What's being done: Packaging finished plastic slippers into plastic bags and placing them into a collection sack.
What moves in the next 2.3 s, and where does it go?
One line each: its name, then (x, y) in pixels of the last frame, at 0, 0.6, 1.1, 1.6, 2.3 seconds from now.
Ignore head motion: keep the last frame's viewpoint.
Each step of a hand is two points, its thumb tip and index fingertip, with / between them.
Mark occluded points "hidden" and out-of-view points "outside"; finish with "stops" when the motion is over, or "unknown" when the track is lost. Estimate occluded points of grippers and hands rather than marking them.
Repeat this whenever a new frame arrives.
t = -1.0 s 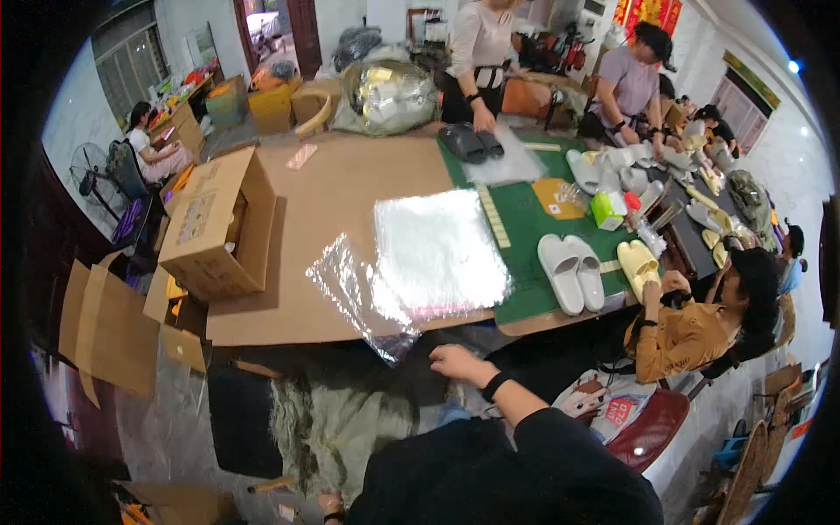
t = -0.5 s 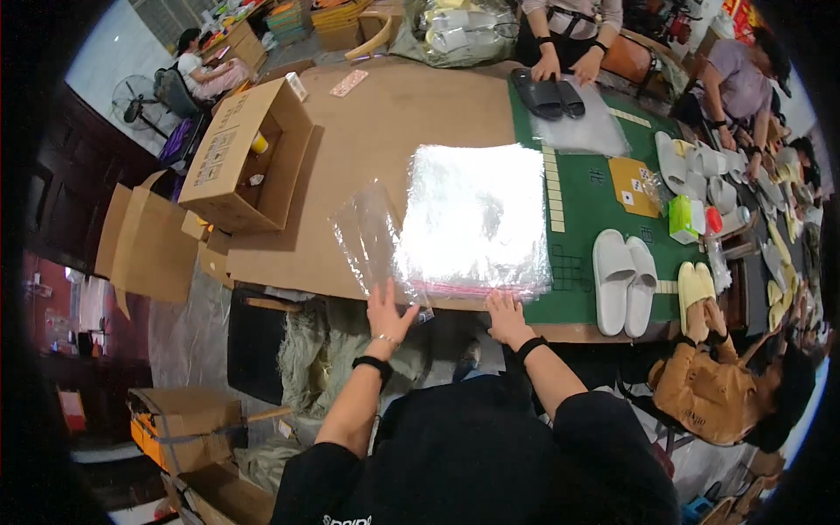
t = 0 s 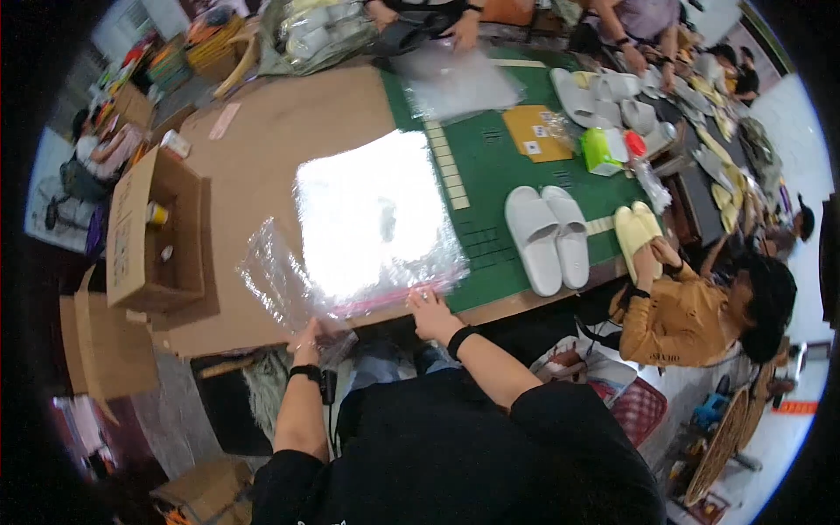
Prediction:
clear plastic bag: (289, 287) (309, 245) (374, 238) (388, 234) (396, 238)
left hand: (331, 309)/(305, 323) (291, 294)/(288, 288) (395, 249)/(397, 240) (423, 253)/(422, 248) (414, 244)/(399, 228)
right hand: (431, 326)/(424, 296) (429, 326)/(419, 305) (437, 328)/(425, 308) (425, 314)/(422, 300) (433, 238)/(430, 243)

